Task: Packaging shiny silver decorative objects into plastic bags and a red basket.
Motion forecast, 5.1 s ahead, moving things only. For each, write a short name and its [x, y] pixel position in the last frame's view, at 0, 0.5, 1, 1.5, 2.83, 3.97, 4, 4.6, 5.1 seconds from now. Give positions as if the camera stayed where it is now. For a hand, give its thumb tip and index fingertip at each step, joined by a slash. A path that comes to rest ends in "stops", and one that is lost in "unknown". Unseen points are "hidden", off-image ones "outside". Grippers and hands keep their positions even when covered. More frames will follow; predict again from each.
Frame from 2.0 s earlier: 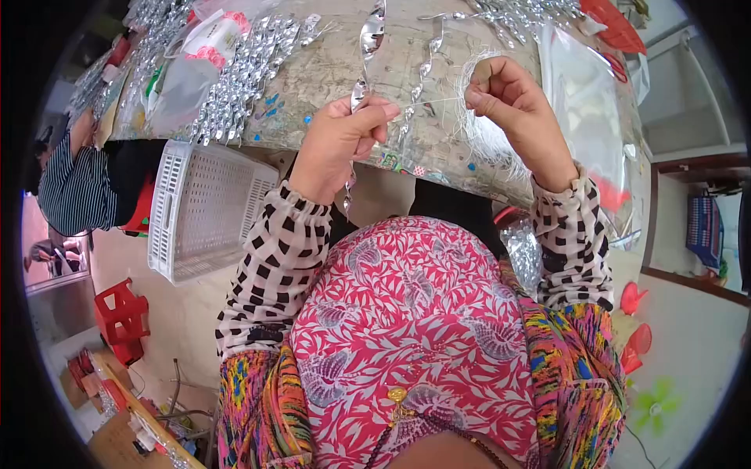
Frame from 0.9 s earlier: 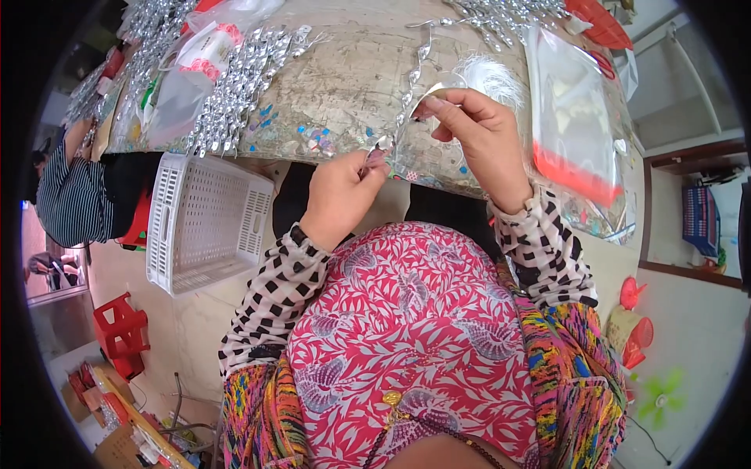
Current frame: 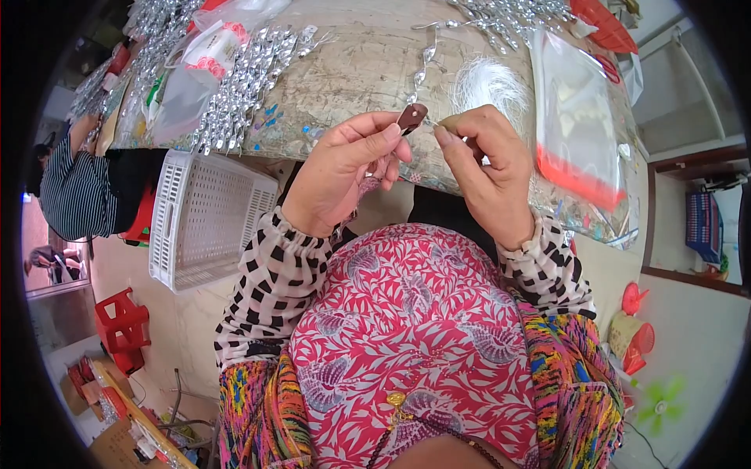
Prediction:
twisted silver strip: [371, 178] [370, 184] [378, 151] hidden [315, 109] [265, 200] [265, 201] [263, 205] [327, 148]
white string: [431, 123] [423, 123] [414, 125] [417, 130] [349, 77] [353, 113] [353, 113] [351, 110] [367, 103]
left hand: [393, 127]/[410, 122] [393, 136]/[405, 131] [404, 145]/[406, 128] [403, 148]/[412, 130] [331, 103]/[334, 87] [330, 135]/[334, 121] [331, 135]/[334, 121] [327, 138]/[334, 124] [329, 147]/[337, 132]
right hand: [446, 138]/[442, 134] [435, 135]/[436, 128] [432, 139]/[434, 131] [428, 141]/[436, 106] [360, 59]/[365, 62] [366, 97]/[369, 95] [366, 97]/[369, 95] [367, 92]/[371, 88] [399, 70]/[400, 77]

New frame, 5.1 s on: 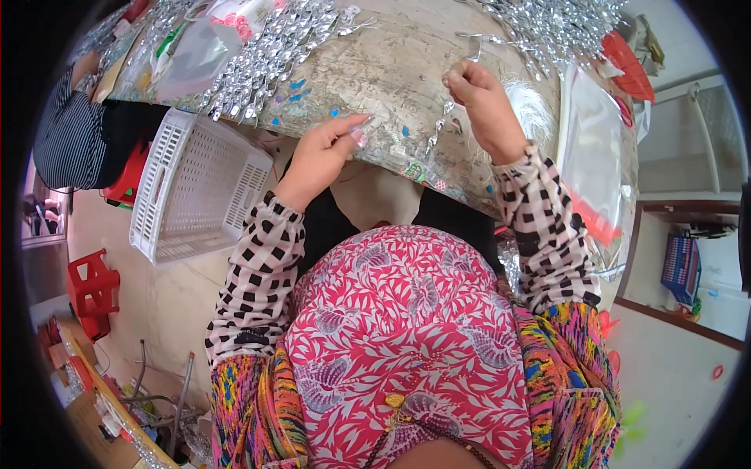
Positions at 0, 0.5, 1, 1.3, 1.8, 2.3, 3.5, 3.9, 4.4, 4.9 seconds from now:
twisted silver strip: [356, 137] [357, 216] [382, 217] [385, 208] [399, 213] [430, 226] [454, 230] [448, 231] [446, 239] [448, 229]
white string: [408, 100] [409, 159] [433, 150] [442, 143] [434, 151] [411, 161] [423, 170] [420, 206] [436, 219] [432, 191]
left hand: [359, 136]/[368, 122] [390, 187]/[416, 195] [422, 157]/[427, 162] [428, 153]/[431, 153] [421, 133]/[429, 138] [380, 102]/[391, 107] [412, 161]/[417, 159] [409, 210]/[413, 211] [435, 220]/[440, 222] [430, 186]/[441, 184]
right hand: [449, 74]/[448, 82] [430, 137]/[432, 134] [450, 148]/[446, 145] [464, 132]/[449, 131] [453, 163]/[434, 152] [421, 182]/[404, 158] [445, 194]/[442, 189] [434, 202]/[434, 195] [451, 200]/[445, 197] [447, 173]/[442, 180]

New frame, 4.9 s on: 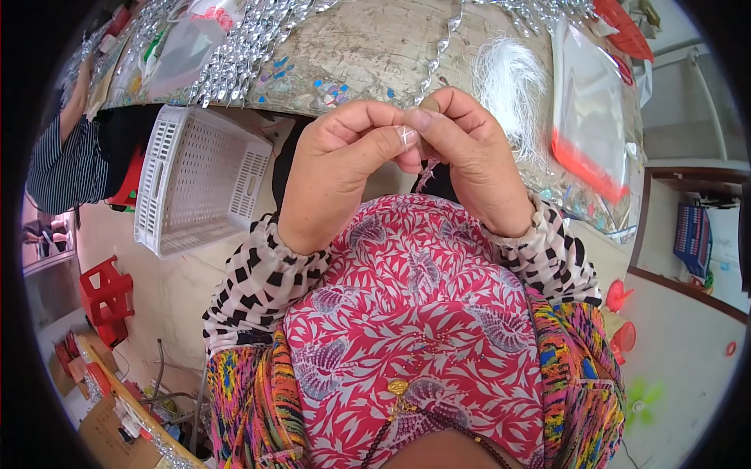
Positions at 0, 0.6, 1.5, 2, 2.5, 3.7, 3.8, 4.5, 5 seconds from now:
twisted silver strip: [427, 174] [430, 171] [450, 162] [461, 157] [433, 152] [367, 198] [366, 195] hidden hidden
white string: [406, 135] [404, 134] [428, 117] [411, 96] [469, 85] [428, 117] [432, 114] [440, 119] [440, 121]
left hand: [403, 130]/[416, 127] [398, 137]/[412, 127] [369, 141]/[381, 141] [313, 115]/[326, 115] [380, 124]/[392, 113] [419, 123]/[437, 146] [423, 122]/[439, 139] [424, 121]/[433, 129] [419, 128]/[428, 136]
right hand: [418, 113]/[417, 123] [409, 121]/[420, 119] [482, 90]/[472, 94] [513, 79]/[504, 90] [465, 77]/[454, 78] [453, 106]/[444, 71] [460, 103]/[455, 66] [482, 103]/[469, 79] [464, 114]/[456, 112]

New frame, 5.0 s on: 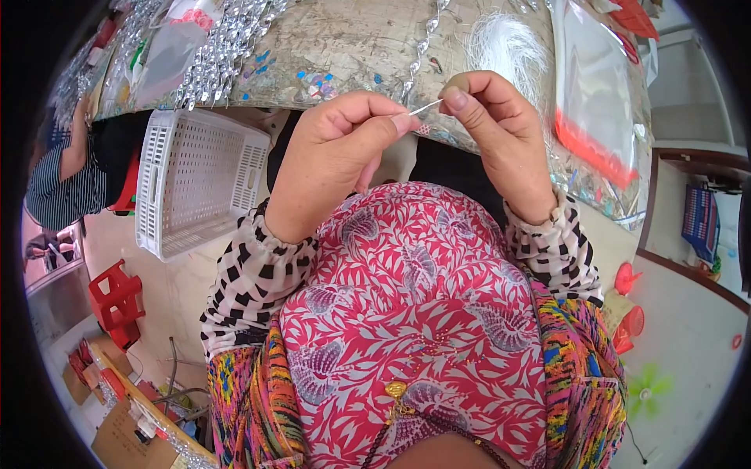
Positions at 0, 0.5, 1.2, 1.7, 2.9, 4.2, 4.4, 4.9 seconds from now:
twisted silver strip: hidden hidden [353, 198] hidden hidden [355, 186] [369, 195] [362, 195]
white string: [425, 108] [443, 118] [427, 127] [412, 118] [413, 97] [425, 142] [411, 166] [390, 170]
left hand: [401, 117]/[413, 125] [411, 133]/[424, 142] [405, 130]/[416, 138] [396, 123]/[405, 127] [392, 124]/[400, 128] [387, 147]/[401, 154] [412, 130]/[432, 149] [407, 147]/[420, 158]
right hand: [452, 99]/[443, 96] [474, 90]/[461, 93] [443, 102]/[434, 103] [427, 111]/[418, 112] [441, 97]/[435, 108] [456, 116]/[461, 114] [446, 132]/[451, 133] [430, 144]/[435, 138]

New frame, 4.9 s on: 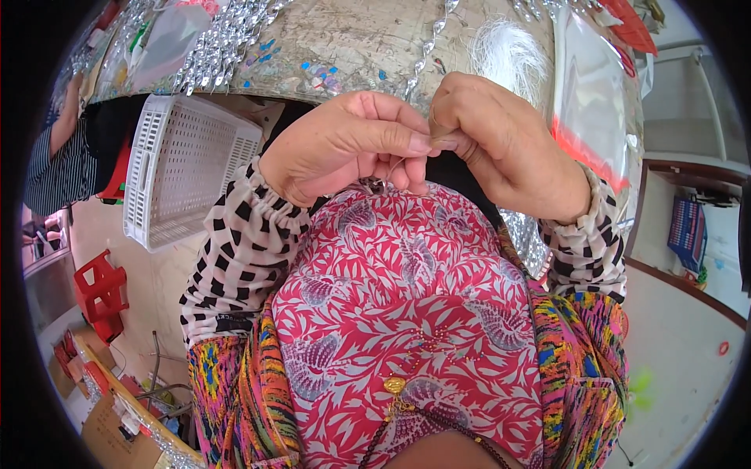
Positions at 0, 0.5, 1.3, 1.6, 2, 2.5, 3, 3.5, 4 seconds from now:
white string: [401, 162] [427, 125] [423, 131] [459, 84] [402, 83] [397, 132] [417, 144] [426, 81] [455, 83]
left hand: [420, 140]/[431, 153] [421, 138]/[426, 138] [409, 131]/[408, 129] [392, 108]/[397, 110] [389, 103]/[398, 96] [397, 115]/[400, 121] [414, 133]/[415, 140] [392, 109]/[392, 112] [394, 155]/[396, 189]
right hand: [442, 139]/[449, 133] [476, 125]/[454, 108] [441, 137]/[443, 129] [497, 91]/[482, 99] [430, 121]/[423, 106] [436, 126]/[432, 93] [426, 138]/[409, 101] [467, 61]/[476, 23] [513, 31]/[526, 13]

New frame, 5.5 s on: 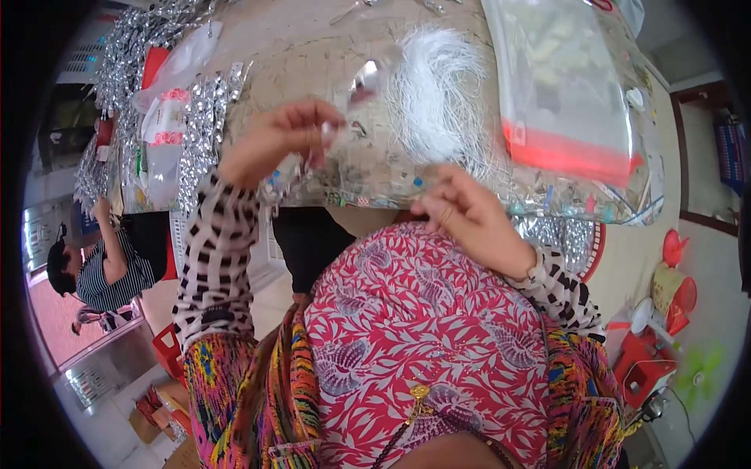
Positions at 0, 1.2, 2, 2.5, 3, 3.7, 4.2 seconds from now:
twisted silver strip: [326, 135] [312, 259] [335, 198] [309, 144] [335, 138] [322, 186] [326, 182]
white string: hidden hidden [363, 131] [327, 138] [367, 139] [348, 119] [348, 118]
left hand: [332, 130]/[337, 121] [322, 239]/[328, 240] [365, 145]/[347, 162] [329, 150]/[320, 161] [352, 150]/[346, 160] [314, 132]/[334, 141] [319, 136]/[344, 133]
right hand: [425, 213]/[414, 193] [402, 142]/[401, 134] [373, 112]/[376, 110] [336, 160]/[326, 132] [367, 127]/[368, 125] [360, 130]/[360, 121] [362, 129]/[364, 125]

